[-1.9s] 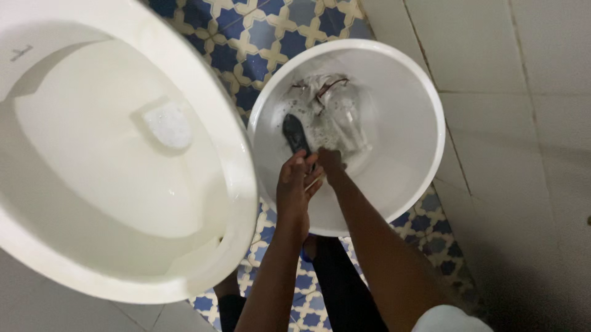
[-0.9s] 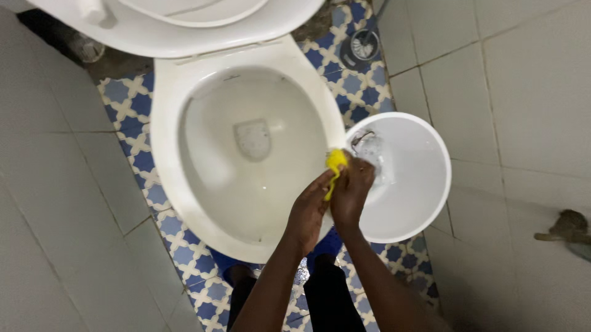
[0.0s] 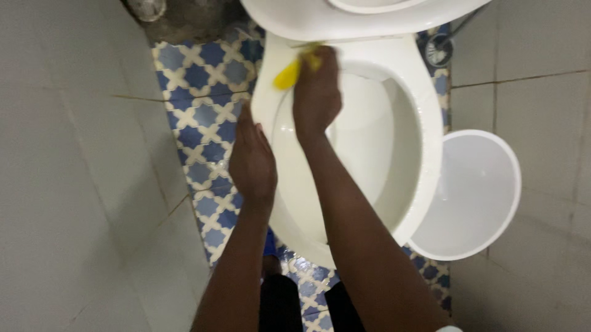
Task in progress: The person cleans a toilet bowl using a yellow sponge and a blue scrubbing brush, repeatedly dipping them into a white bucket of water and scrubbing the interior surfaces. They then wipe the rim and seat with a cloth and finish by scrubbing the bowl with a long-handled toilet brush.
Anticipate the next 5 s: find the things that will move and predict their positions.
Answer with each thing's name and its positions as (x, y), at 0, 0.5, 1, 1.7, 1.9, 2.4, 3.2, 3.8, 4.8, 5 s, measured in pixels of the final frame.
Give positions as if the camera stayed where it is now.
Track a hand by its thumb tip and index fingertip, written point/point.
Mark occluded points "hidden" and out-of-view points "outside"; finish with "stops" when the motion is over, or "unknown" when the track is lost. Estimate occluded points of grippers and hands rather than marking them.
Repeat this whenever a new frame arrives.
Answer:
yellow sponge cloth: (294, 70) (305, 228) (351, 217) (409, 106) (357, 53) (264, 50) (229, 93) (317, 228) (388, 128) (364, 203)
left hand: (259, 124)/(244, 103) (268, 178)/(233, 168) (270, 200)/(232, 204) (255, 141)/(220, 132) (258, 130)/(223, 124) (254, 122)/(214, 99) (256, 116)/(227, 102) (323, 236)/(286, 223) (274, 204)/(250, 194) (273, 203)/(249, 192)
right hand: (288, 61)/(300, 50) (313, 239)/(307, 227) (360, 215)/(359, 201) (414, 109)/(411, 100) (366, 50)/(365, 46) (280, 65)/(268, 45) (228, 109)/(227, 89) (324, 226)/(330, 228) (393, 122)/(386, 114) (373, 187)/(365, 183)

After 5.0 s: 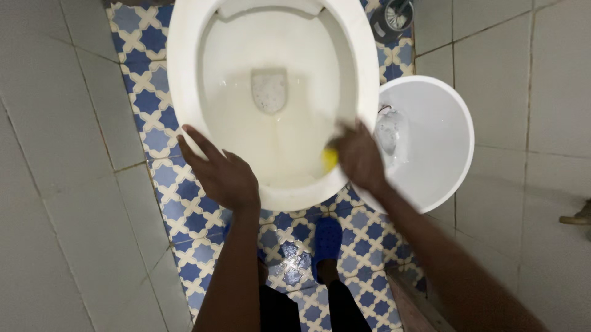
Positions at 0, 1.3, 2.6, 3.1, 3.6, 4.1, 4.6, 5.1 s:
yellow sponge cloth: (330, 158) (383, 142) stops
blue scrubbing brush: (361, 170) (361, 170) (450, 138) (427, 119) (410, 159) (350, 113) (341, 100) (360, 56)
left hand: (221, 151)/(182, 126) (228, 160)/(207, 135) (221, 154)/(191, 128) (202, 158)/(164, 132) (220, 149)/(171, 134) (216, 144)/(171, 119) (208, 136)/(163, 113) (212, 137)/(171, 114)
right hand: (341, 140)/(333, 137) (365, 136)/(366, 133) (422, 122)/(470, 90) (439, 109)/(459, 80) (406, 111)/(436, 92) (346, 98)/(368, 61) (352, 78)/(371, 45) (357, 52)/(376, 15)

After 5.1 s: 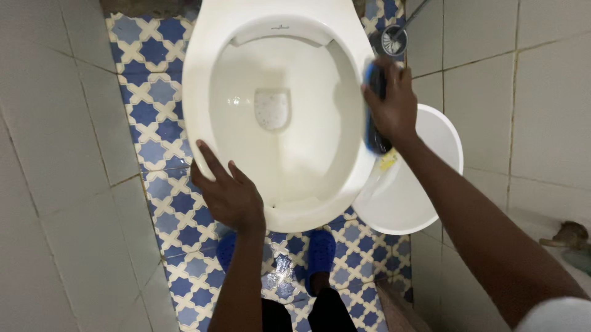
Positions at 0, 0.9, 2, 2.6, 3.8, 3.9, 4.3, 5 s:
blue scrubbing brush: (376, 108) (385, 121) (301, 203) (286, 201) (262, 206) (223, 178) (219, 167) (234, 167)
left hand: (230, 161)/(198, 141) (230, 162)/(200, 140) (242, 169)/(191, 162) (233, 166)/(188, 162) (168, 182)/(186, 157) (154, 184)/(179, 155) (126, 191)/(182, 148) (177, 156)/(168, 138)
right hand: (361, 94)/(378, 66) (369, 107)/(398, 76) (286, 209)/(305, 181) (282, 206)/(296, 180) (218, 224)/(211, 191) (186, 187)/(182, 160) (181, 172)/(170, 141) (194, 158)/(190, 131)

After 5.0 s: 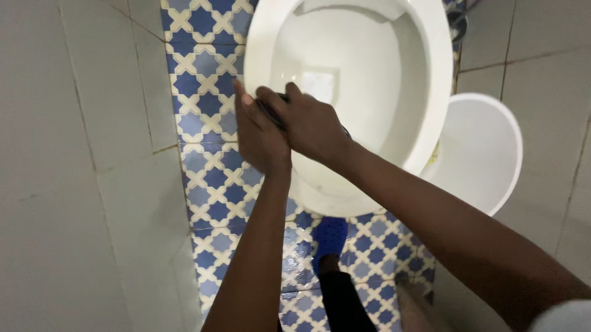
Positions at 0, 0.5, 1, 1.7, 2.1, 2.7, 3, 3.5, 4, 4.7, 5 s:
blue scrubbing brush: (297, 120) (313, 46) (306, 49) (275, 100) (368, 175) (392, 164) (404, 146) (396, 153) (411, 146) (383, 15) (313, 25)
left hand: (256, 96)/(242, 82) (285, 99)/(252, 86) (292, 95)/(252, 82) (281, 137)/(262, 120) (293, 146)/(251, 133) (290, 149)/(252, 135) (288, 144)/(253, 130) (288, 140)/(254, 123) (283, 127)/(256, 116) (274, 108)/(247, 87) (270, 91)/(246, 67)
right hand: (265, 104)/(264, 77) (275, 52)/(279, 17) (270, 54)/(265, 18) (265, 99)/(271, 63) (347, 178)/(365, 152) (378, 167)/(393, 146) (387, 151)/(403, 132) (391, 150)/(405, 125) (401, 143)/(422, 118) (370, 17)/(408, 9) (295, 43)/(331, 17)

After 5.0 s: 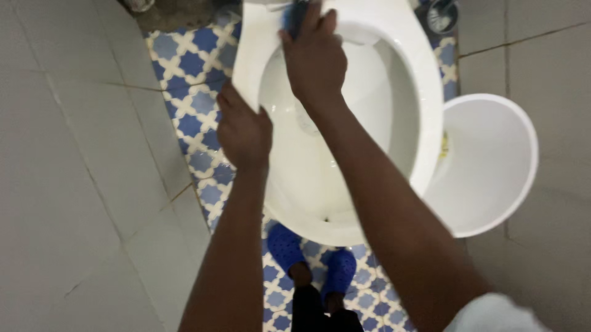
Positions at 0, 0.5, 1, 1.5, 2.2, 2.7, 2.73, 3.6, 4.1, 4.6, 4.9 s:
blue scrubbing brush: (298, 23) (292, 67) (360, 102) (325, 23) (260, 45) (363, 24) (367, 25) (341, 16) (378, 26) (402, 198) (410, 153)
left hand: (261, 107)/(230, 85) (265, 100)/(229, 82) (265, 103)/(232, 87) (265, 99)/(233, 81) (268, 88)/(233, 77) (260, 92)/(228, 75) (260, 93)/(227, 76) (262, 96)/(227, 76) (268, 94)/(232, 74) (261, 93)/(227, 70) (269, 133)/(228, 121)
right hand: (281, 46)/(317, 10) (256, 75)/(267, 28) (352, 81)/(347, 85) (317, 62)/(343, 14) (275, 78)/(260, 32) (345, 62)/outside (341, 63)/outside (347, 47)/outside (372, 52)/(371, 24) (407, 195)/(394, 168) (418, 171)/(414, 138)

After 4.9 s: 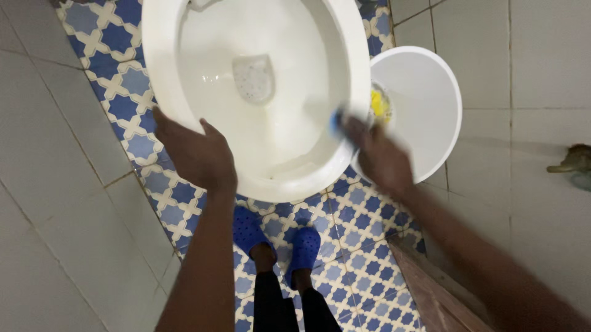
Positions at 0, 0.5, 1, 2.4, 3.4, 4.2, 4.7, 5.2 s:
blue scrubbing brush: (352, 129) (358, 148) (349, 127) (300, 202) (301, 204) (281, 209) (312, 209) (271, 207)
left hand: (204, 121)/(150, 111) (208, 124)/(159, 118) (206, 130)/(158, 124) (195, 132)/(138, 121) (227, 171)/(160, 175) (224, 173)/(161, 174) (221, 171)/(160, 169) (217, 168)/(154, 170)
right hand: (362, 147)/(352, 112) (368, 155)/(359, 115) (359, 143)/(352, 104) (320, 215)/(305, 178) (298, 231)/(300, 194) (278, 237)/(270, 200) (315, 231)/(307, 199) (288, 229)/(275, 201)

